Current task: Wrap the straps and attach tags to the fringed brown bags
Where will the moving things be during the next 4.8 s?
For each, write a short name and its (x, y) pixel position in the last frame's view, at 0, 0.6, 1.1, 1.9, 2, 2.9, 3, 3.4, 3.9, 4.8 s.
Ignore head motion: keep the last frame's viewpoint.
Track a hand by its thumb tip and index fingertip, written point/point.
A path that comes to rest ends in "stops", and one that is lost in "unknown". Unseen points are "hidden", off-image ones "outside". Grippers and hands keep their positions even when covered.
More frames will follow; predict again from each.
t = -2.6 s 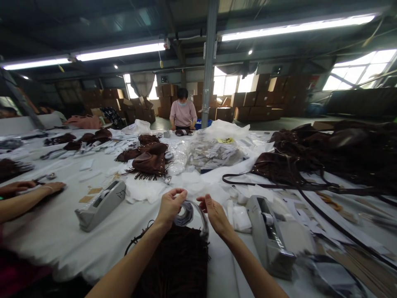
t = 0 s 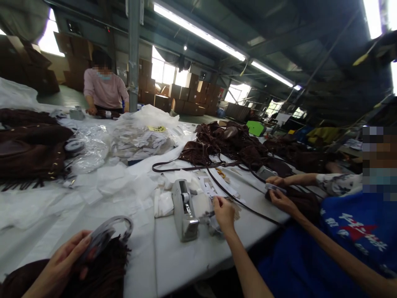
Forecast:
coiled strap wrapped in white paper: (109, 234) (111, 230) (101, 231) (100, 236) (100, 235) (97, 234) (98, 235) (97, 237) (95, 237) (105, 244)
small brown cardboard strip: hidden hidden hidden hidden hidden (131, 231) (132, 231) (130, 231) (113, 245) (87, 240)
left hand: (95, 238)/(96, 238) (98, 233)/(101, 238) (88, 225)/(95, 231) (83, 232)/(92, 237) (82, 232)/(91, 236) (78, 233)/(90, 236) (78, 233)/(90, 236) (77, 236)/(89, 238) (76, 235)/(88, 239) (87, 250)/(83, 219)
right hand: (216, 196)/(213, 199) (212, 184)/(213, 188) (177, 194)/(179, 193) (161, 184)/(163, 185) (160, 187)/(163, 186) (134, 231)/(137, 229) (133, 231)/(136, 232) (131, 231)/(135, 231) (110, 248)/(119, 241) (83, 260)/(94, 252)

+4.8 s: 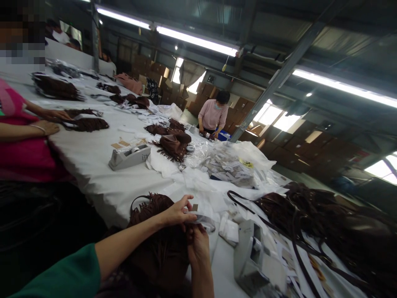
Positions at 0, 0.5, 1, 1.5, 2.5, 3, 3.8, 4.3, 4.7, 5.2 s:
coiled strap wrapped in white paper: (201, 222) (200, 221) (199, 217) (200, 219) (197, 222) (197, 224) (198, 235) (195, 231) (196, 232) (199, 234)
left hand: (196, 216)/(195, 197) (197, 214)/(194, 220) (202, 211)/(195, 218) (204, 214)/(201, 209) (205, 214)/(200, 218) (200, 218)/(198, 220) (203, 228)/(204, 227) (201, 225)/(201, 223) (203, 223)/(201, 223) (203, 228)/(203, 226)
right hand: (190, 220)/(192, 220) (192, 220)/(194, 220) (200, 225)/(200, 221) (206, 223)/(204, 219) (204, 224)/(203, 217) (200, 229)/(199, 219) (203, 231)/(200, 223) (201, 228)/(198, 221) (203, 229)/(200, 226) (204, 233)/(202, 230)

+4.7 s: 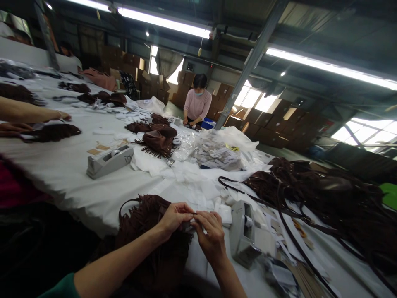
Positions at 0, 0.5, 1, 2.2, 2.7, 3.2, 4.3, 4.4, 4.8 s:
coiled strap wrapped in white paper: (189, 224) (192, 225) (196, 223) (199, 220) (198, 224) (196, 225) (197, 224) stops
piece of clear tape: hidden hidden hidden hidden (254, 246) (256, 253) (199, 229) stops
left hand: (194, 215)/(193, 214) (195, 220)/(195, 217) (197, 223)/(198, 219) (197, 218)/(193, 211) (197, 223)/(192, 218) (194, 223)/(190, 218) (194, 234)/(199, 227) stops
right hand: (195, 221)/(192, 218) (197, 224)/(195, 221) (200, 222)/(199, 219) (210, 224)/(210, 213) (256, 239)/(252, 250) (258, 255)/(254, 260) (201, 230)/(197, 240) (200, 230)/(197, 241) (198, 225)/(200, 247)

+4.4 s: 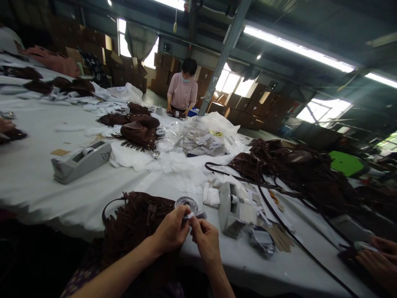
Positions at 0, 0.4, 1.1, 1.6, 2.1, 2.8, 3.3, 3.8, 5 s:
coiled strap wrapped in white paper: (189, 209) (188, 207) (190, 208) (190, 203) (189, 206) (199, 212) (207, 217) stops
fringed brown bag: (139, 232) (139, 232) (139, 232) (139, 232) (139, 232) (139, 232) (137, 232) (143, 233) (163, 239)
piece of clear tape: (190, 215) (190, 213) (189, 210) (190, 206) (185, 203) hidden hidden hidden hidden
left hand: (186, 221)/(191, 214) (185, 222)/(193, 214) (187, 214)/(185, 194) (190, 198)/(182, 189) (184, 194)/(176, 190) (126, 193)/(131, 198) (117, 182)/(120, 186) unknown
right hand: (192, 216)/(190, 227) (190, 212)/(193, 231) (191, 213)/(191, 216) (189, 207)/(186, 216) (192, 207)/(188, 209) (188, 193)/(189, 191) (157, 209)/(159, 200) (157, 210)/(155, 202) (186, 208)/(176, 212)

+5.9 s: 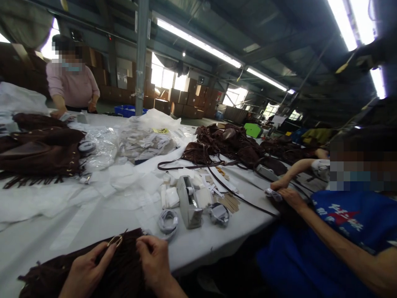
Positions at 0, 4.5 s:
fringed brown bag: (96, 270) (99, 255)
left hand: (117, 249)/(118, 243) (113, 239)/(117, 244)
right hand: (143, 236)/(138, 239) (111, 196)/(111, 184)

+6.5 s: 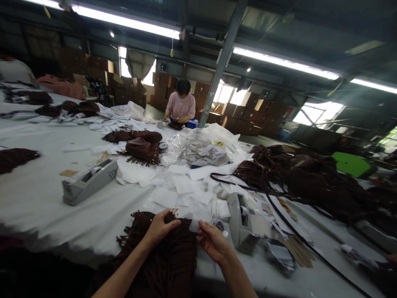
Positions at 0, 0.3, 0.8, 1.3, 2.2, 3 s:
fringed brown bag: (163, 257) (161, 269) (163, 273) (166, 267) (167, 268) (165, 261)
small white wrapping sheet: (194, 225) (184, 223) (185, 226) (191, 223) (187, 224) (175, 214)
left hand: (180, 221)/(176, 220) (177, 204)/(177, 212) (186, 217)/(175, 224) (182, 213)/(178, 222) (184, 222)/(177, 230) (174, 218)/(174, 204)
right hand: (199, 222)/(200, 225) (191, 217)/(190, 220) (188, 217)/(185, 229) (197, 216)/(197, 222) (195, 217)/(192, 221) (182, 213)/(173, 216)

